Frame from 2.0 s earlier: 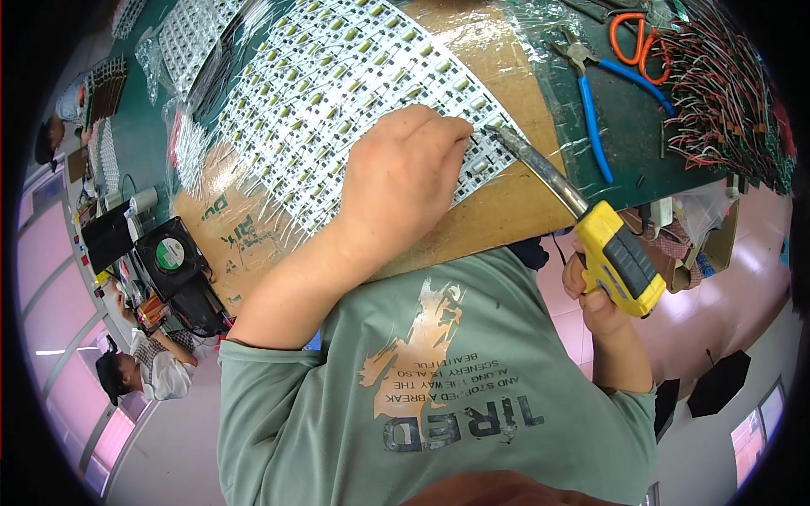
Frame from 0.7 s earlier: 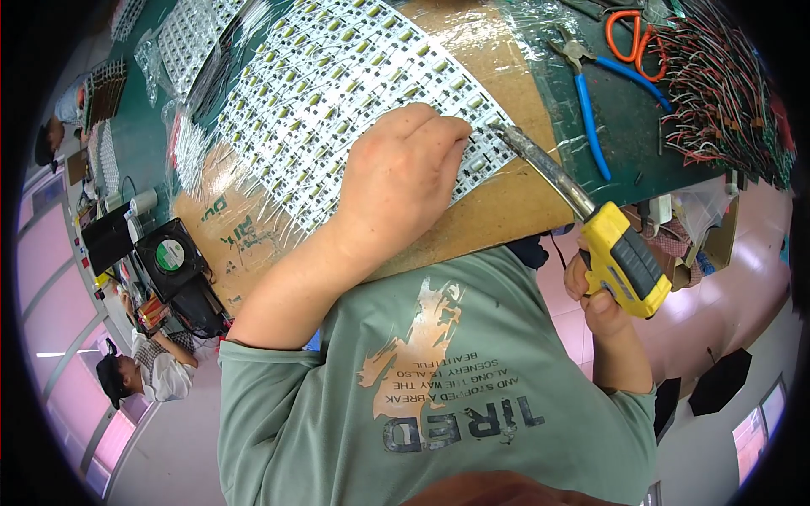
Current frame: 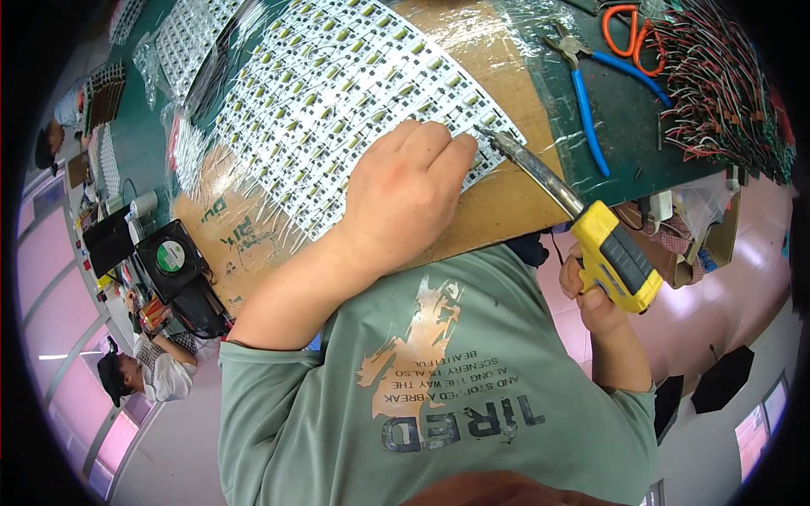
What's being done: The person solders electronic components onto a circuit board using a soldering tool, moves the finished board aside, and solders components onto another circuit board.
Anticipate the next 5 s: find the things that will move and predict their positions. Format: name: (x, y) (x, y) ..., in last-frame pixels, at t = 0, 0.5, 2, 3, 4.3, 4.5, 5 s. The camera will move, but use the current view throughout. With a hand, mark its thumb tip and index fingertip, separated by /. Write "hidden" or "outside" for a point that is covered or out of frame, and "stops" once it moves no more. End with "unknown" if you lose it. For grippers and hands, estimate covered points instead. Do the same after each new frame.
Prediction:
yellow soldering gun: (600, 235) (596, 232) (603, 247) (615, 259) (602, 253) (622, 261) (707, 174)
left hand: (453, 160)/(469, 147) (453, 161)/(470, 146) (468, 169)/(478, 158) (467, 175)/(484, 163) (463, 179)/(485, 167) (462, 179)/(484, 166) (458, 171)/(463, 144)
right hand: (582, 301)/(570, 251) (576, 291)/(568, 263) (585, 309)/(571, 258) (584, 314)/(578, 288) (578, 303)/(571, 274) (597, 316)/(583, 258) (660, 236)/(642, 126)

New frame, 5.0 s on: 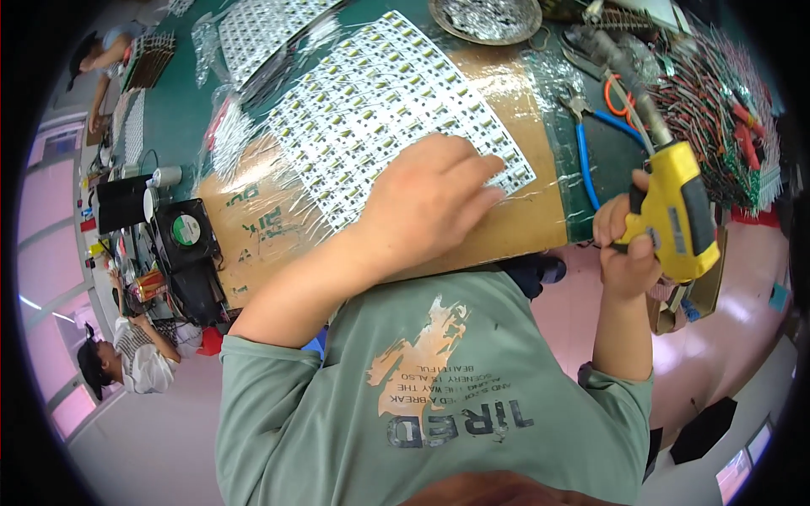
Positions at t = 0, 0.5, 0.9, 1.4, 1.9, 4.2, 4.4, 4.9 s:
yellow soldering gun: (673, 187) (619, 60) (601, 62) (596, 68) stops
white circuit board panel: (386, 124) (386, 124) (386, 124) (403, 150) (400, 157) (239, 124) (356, 157) (384, 133)
left hand: (485, 192)/(492, 169) (347, 52)/(337, 37) (401, 18)/(387, 2) (412, 41)/(405, 15) (433, 35)/(422, 8) (178, 136)/(198, 107) (292, 175)/(317, 156) (329, 166)/(352, 151)
right hand: (642, 243)/(630, 167) (632, 80)/(591, 73) (618, 72)/(596, 91) (585, 125)/(603, 112) (510, 144)/(527, 128) unknown

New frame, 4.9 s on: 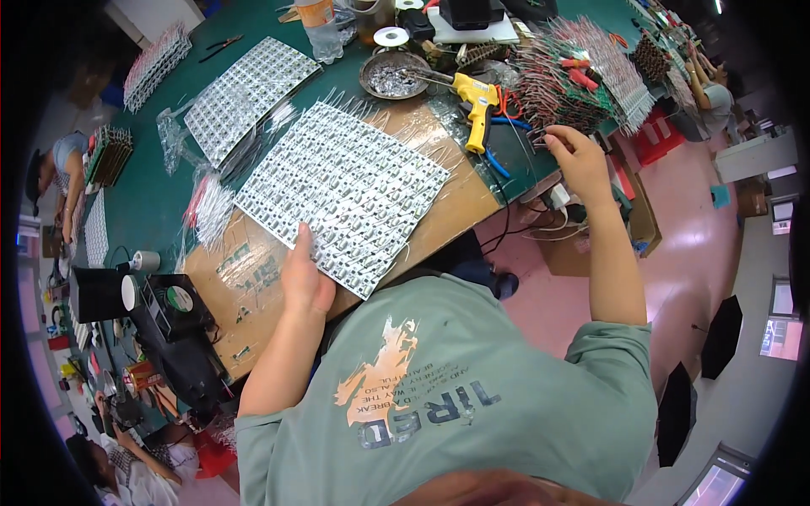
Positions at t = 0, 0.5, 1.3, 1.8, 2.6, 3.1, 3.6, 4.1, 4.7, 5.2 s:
clear plastic wrap: (172, 139) (172, 139) (172, 139) (172, 139) (172, 139) (172, 139) (169, 157) (173, 150) (181, 153) (177, 136)
left hand: (302, 226)/(315, 215) (314, 240)/(322, 226) (313, 231)/(321, 217) (311, 268)/(328, 257) (259, 252)/(272, 241) (218, 211)/(214, 205) (195, 169)/(190, 161) (90, 137)/(93, 130) (190, 169)/(180, 138) (151, 123)/(149, 124)
right hand: (547, 136)/(547, 127) (484, 40)/(485, 37) (542, 97)/(543, 91) (532, 77)/(536, 73) (536, 36)/(540, 36) (519, 43)/(519, 39) (455, 64)/(453, 48) (393, 131)/(389, 117) (439, 206)/(432, 190) (439, 206)/(429, 190)

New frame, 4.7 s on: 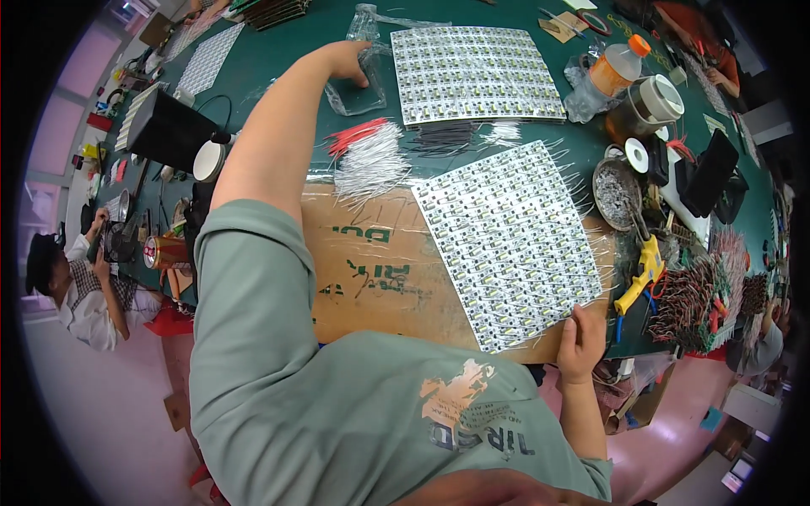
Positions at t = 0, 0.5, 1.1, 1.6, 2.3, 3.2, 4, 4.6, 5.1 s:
clear plastic wrap: (361, 57) (365, 35) (366, 16) (371, 8) (646, 166) (689, 364) hidden hidden hidden
left hand: (360, 80)/(368, 40) (349, 1)/(344, 0) (412, 30)/(403, 27) (397, 30)/(377, 27) (591, 89)/(619, 79) (583, 395)/(641, 377) (574, 294)/(552, 234) (555, 284)/(508, 172) (522, 229)/(496, 162)
right hand: (571, 321)/(578, 307) (572, 322)/(578, 308) (570, 321)/(576, 309) (570, 319)/(575, 308) (622, 290)/(713, 241) (681, 294)/(666, 294) (556, 244)/(478, 208) (646, 123)/(646, 159) unknown

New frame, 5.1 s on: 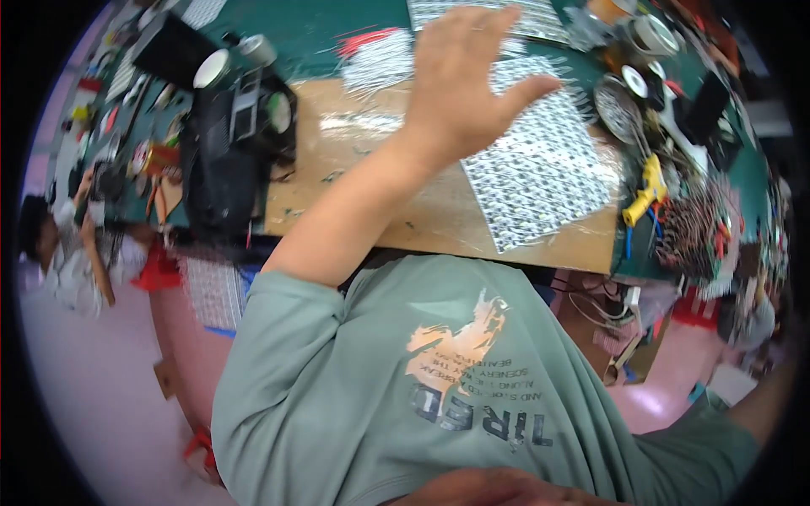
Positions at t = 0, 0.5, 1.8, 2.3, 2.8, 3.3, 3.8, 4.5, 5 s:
yellow soldering gun: (652, 180) (652, 180) (674, 187) (667, 169) (643, 157) (612, 159) (610, 158) (587, 159) (588, 154)
left hand: (542, 80)/(516, 23) (454, 86)/(430, 46) (430, 84)/(432, 76) (533, 156)/(561, 152) (551, 259)/(578, 221) (461, 65)/(469, 35) (446, 50)/(441, 46) (439, 44)/(429, 43) (439, 38)/(431, 38)

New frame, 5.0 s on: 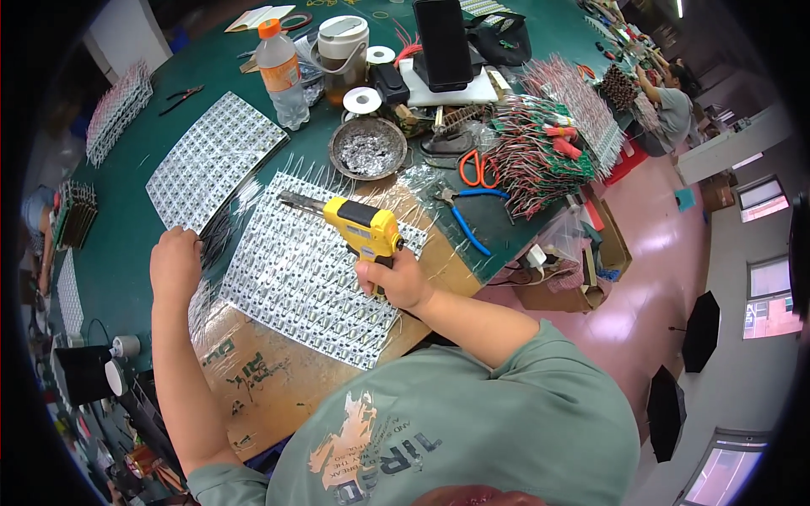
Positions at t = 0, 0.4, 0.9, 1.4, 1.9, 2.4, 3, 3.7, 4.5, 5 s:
yellow soldering gun: (359, 225) (385, 208) (380, 212) (386, 211) (306, 272) (300, 285) (297, 284) (298, 279) (315, 292) (314, 292)
small bunch of black wires: (209, 240) (211, 225) (222, 225) (225, 264) (230, 303) (228, 301) (230, 301) (229, 302) (237, 309) (239, 308)
left hand: (193, 244)/(190, 247) (189, 253)/(190, 260) (214, 267)/(214, 272) (203, 294)/(198, 290) (226, 313)/(224, 305) (225, 311)/(223, 303) (225, 310)/(223, 301) (225, 313)/(224, 302) (232, 318)/(231, 308) (235, 317)/(233, 308)
right hand: (356, 271)/(355, 266) (376, 253)/(365, 224) (373, 257)/(361, 226) (376, 257)/(367, 224) (317, 331)/(306, 282) (309, 332)/(300, 296) (305, 327)/(299, 306) (299, 334)/(300, 297) (319, 339)/(316, 308) (318, 337)/(319, 312)

